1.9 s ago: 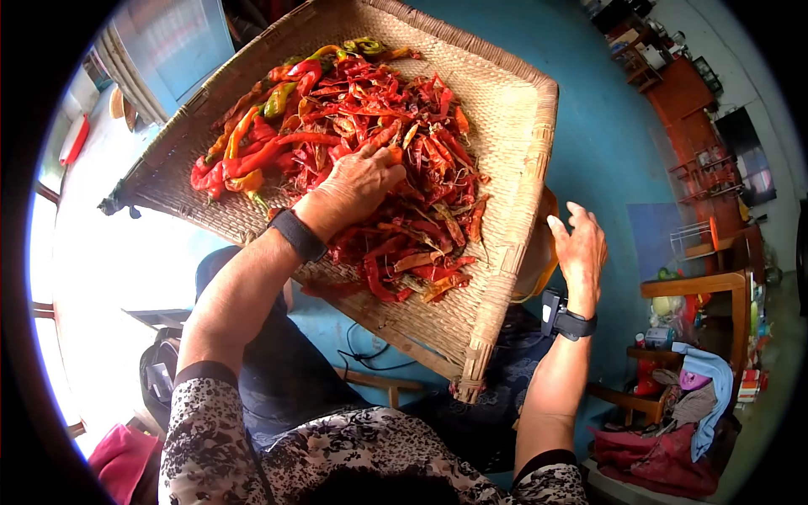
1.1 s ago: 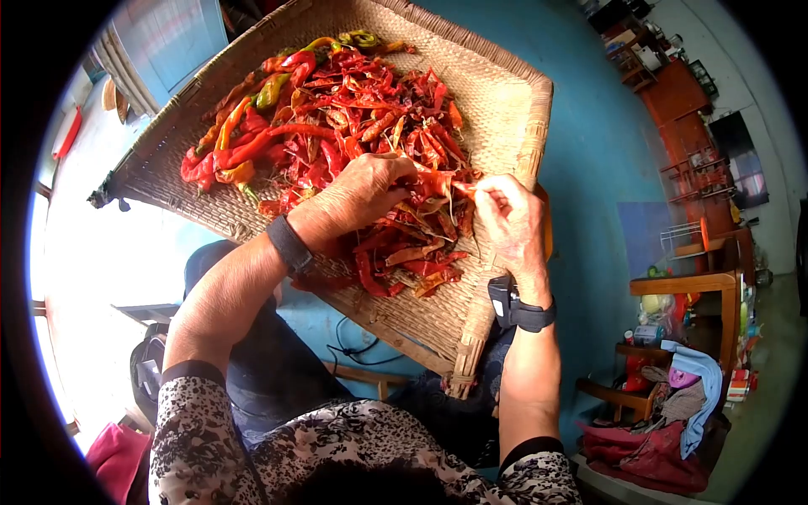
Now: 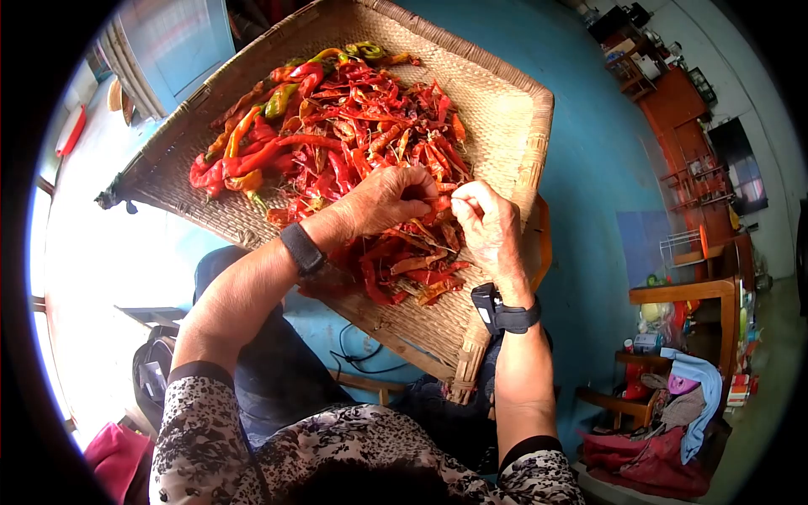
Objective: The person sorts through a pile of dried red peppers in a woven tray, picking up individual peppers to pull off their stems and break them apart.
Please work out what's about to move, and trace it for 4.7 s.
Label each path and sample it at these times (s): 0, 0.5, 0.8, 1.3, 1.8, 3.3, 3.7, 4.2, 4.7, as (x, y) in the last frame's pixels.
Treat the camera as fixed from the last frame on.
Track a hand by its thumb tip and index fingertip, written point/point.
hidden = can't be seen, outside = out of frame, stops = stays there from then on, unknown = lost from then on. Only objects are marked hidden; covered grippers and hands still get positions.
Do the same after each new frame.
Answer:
slender orange-red dried pepper: (443, 199) (560, 194) hidden hidden hidden hidden hidden hidden hidden
orange dried pepper: hidden hidden hidden (423, 192) (499, 160) hidden hidden hidden hidden
yellow-orange dried pepper: hidden hidden hidden hidden hidden (419, 166) (439, 202) (544, 177) hidden
left hand: (429, 209)/(432, 199) (407, 191)/(410, 179) (404, 197)/(411, 192) (401, 209)/(405, 209) (395, 214)/(398, 210) (434, 174)/(435, 176) (438, 204)/(443, 199) (412, 270)/(426, 234) (431, 222)/(430, 209)
right hand: (454, 198)/(460, 193) (578, 205)/(578, 205) (568, 226)/(578, 216) (444, 210)/(445, 179) (497, 184)/(495, 182) (555, 209)/(559, 221) (456, 230)/(460, 211) (538, 191)/(543, 197) (506, 215)/(513, 198)

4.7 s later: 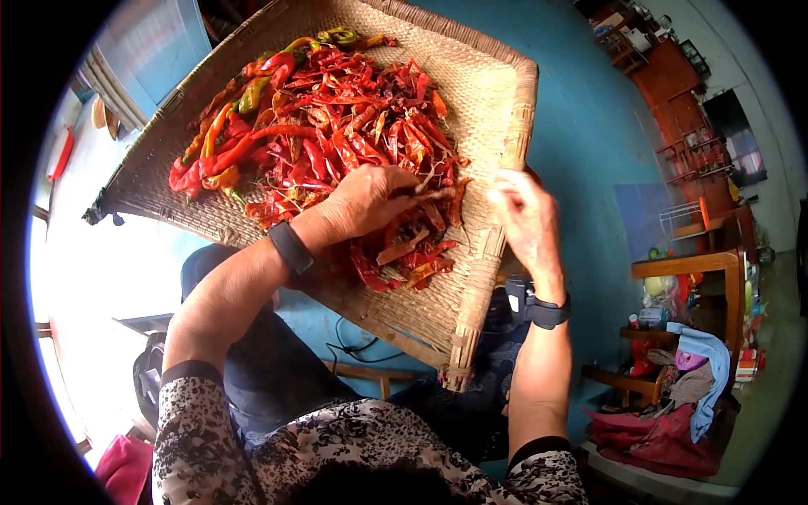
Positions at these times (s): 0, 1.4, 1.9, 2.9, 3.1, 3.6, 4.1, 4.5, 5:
small dark red pepper with stem: hidden hidden hidden (510, 162) (553, 181) hidden hidden hidden hidden
long red dried pepper: hidden hidden hidden hidden hidden (418, 180) (433, 161) (578, 162) hidden
left hand: (411, 202)/(410, 188) (412, 229)/(431, 212) (416, 213)/(419, 199) (380, 255)/(395, 210) (343, 281)/(381, 241) (395, 194)/(383, 185) (406, 205)/(394, 194) (392, 199)/(391, 187) (416, 178)/(410, 172)
right hand: (490, 189)/(497, 170) (421, 207)/(409, 186) (481, 180)/(482, 176) (503, 163)/(512, 170) (545, 190)/(555, 192) (439, 198)/(442, 173) (420, 171)/(422, 181) (573, 157)/(563, 163) (456, 188)/(463, 158)

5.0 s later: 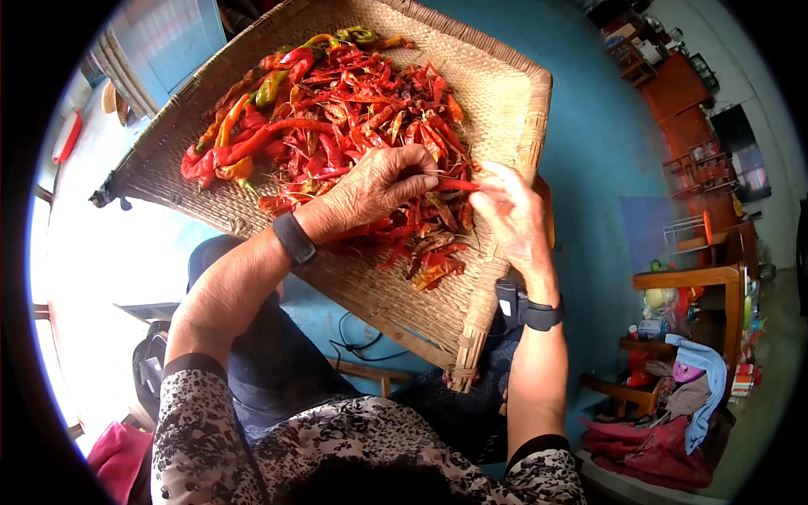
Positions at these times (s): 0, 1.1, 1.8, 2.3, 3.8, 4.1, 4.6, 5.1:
broad red dried pepper: hidden hidden (468, 173) (539, 212) hidden hidden hidden hidden
mottled orange-brown dried pepper: hidden hidden hidden hidden hidden hidden (458, 188) (583, 203)
left hand: (434, 179)/(429, 173) (421, 169)/(423, 162) (418, 168)/(422, 158) (421, 154)/(422, 150) (428, 242)/(434, 235) (428, 203)/(433, 192) (439, 213)/(441, 182) (418, 214)/(436, 200)
right hand: (473, 191)/(480, 163) (543, 188)/(551, 177) (469, 175)/(472, 171) (548, 202)/(556, 188) (548, 199)/(553, 207) (519, 180)/(529, 167) (477, 168)/(477, 166) (599, 194)/(602, 191)

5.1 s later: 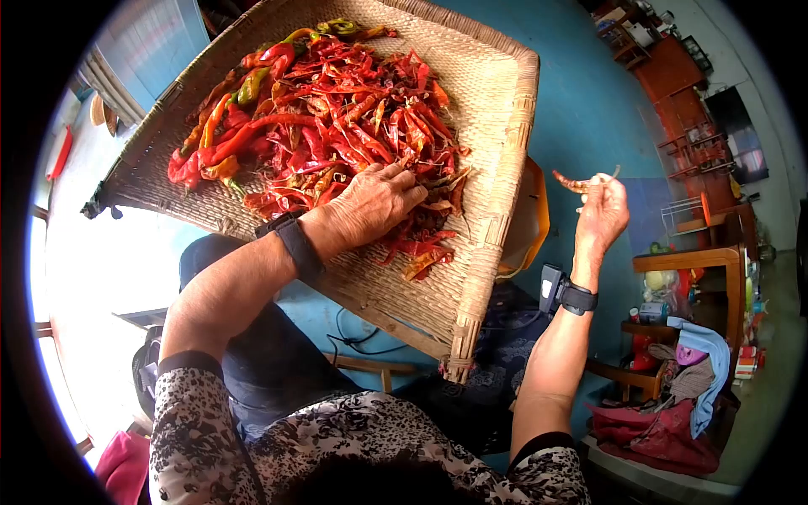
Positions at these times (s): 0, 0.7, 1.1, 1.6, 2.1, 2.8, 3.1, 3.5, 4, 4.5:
small orange pepper with stem: hidden hidden hidden (450, 190) (560, 168) hidden hidden hidden hidden hidden
tapered orange-red dried pepper: hidden hidden hidden (457, 238) (457, 238) (457, 238) (457, 238) (457, 238) (457, 238) (458, 221)
left hand: (405, 203)/(423, 187) (392, 206)/(393, 201) (393, 198)/(404, 187) (395, 188)/(395, 182) (399, 190)/(396, 185) (406, 191)/(400, 182) (407, 184)/(424, 161) (417, 221)/(441, 210) (393, 206)/(394, 199) (402, 199)/(394, 187)
right hand: (593, 174)/(595, 171) (440, 215)/(434, 194) (458, 210)/(459, 206) (466, 200)/(470, 199) (563, 180)/(564, 175) (432, 196)/(445, 199) (495, 173)/(503, 180) (545, 175)/(551, 163) (454, 209)/(454, 187) (475, 189)/(474, 177)

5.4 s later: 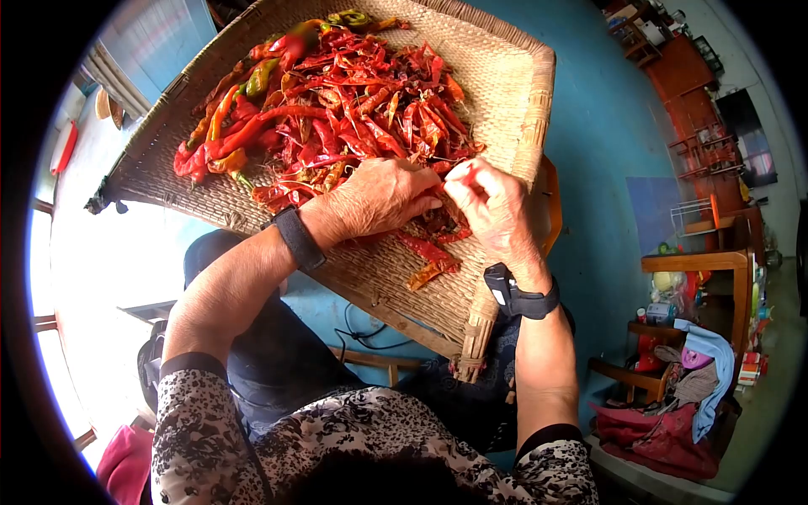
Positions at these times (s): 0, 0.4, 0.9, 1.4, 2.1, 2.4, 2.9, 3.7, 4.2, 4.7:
curved red pepper with stem: (442, 188) (587, 170) hidden hidden hidden hidden hidden hidden hidden hidden
pale orange dried pepper: hidden hidden hidden hidden hidden hidden hidden (450, 205) (469, 201) (568, 166)
left hand: (435, 202)/(430, 182) (420, 246)/(437, 230) (425, 230)/(425, 223) (426, 186)/(420, 172) (409, 202)/(419, 194) (417, 181)/(424, 174) (415, 213)/(434, 207) (424, 195)/(424, 185) (439, 199)/(436, 190) (421, 197)/(445, 174)
right hand: (449, 178)/(455, 174) (592, 165)/(594, 167) (488, 181)/(489, 171) (486, 153)/(488, 154) (558, 165)/(563, 155) (465, 165)/(467, 162) (476, 154)/(477, 161) (476, 191)/(481, 175) (460, 197)/(464, 187) (587, 166)/(587, 161)

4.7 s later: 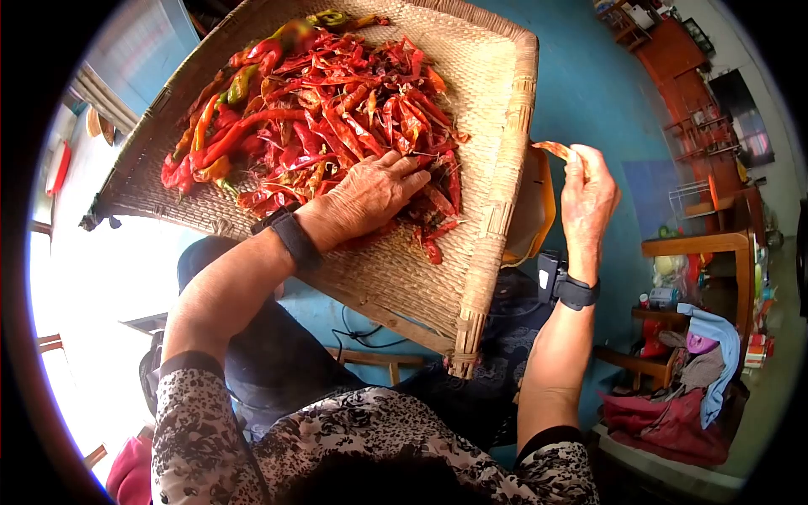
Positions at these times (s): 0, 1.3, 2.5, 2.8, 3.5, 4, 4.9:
small brown dried pepper: hidden hidden hidden hidden (433, 190) (581, 164) hidden
long orange-red dried pepper: hidden hidden (424, 207) (424, 207) hidden hidden (440, 160)
left hand: (405, 192)/(427, 167) (427, 186)/(424, 179) (391, 192)/(402, 181) (402, 179)/(401, 167) (428, 204)/(431, 177) (415, 206)/(437, 183) (399, 197)/(402, 172)
right hand: (574, 148)/(574, 144) (433, 194)/(445, 182) (501, 159)/(504, 145) (473, 173)/(472, 153) (432, 188)/(436, 194) (581, 161)/(591, 155) (464, 151)/(466, 154)

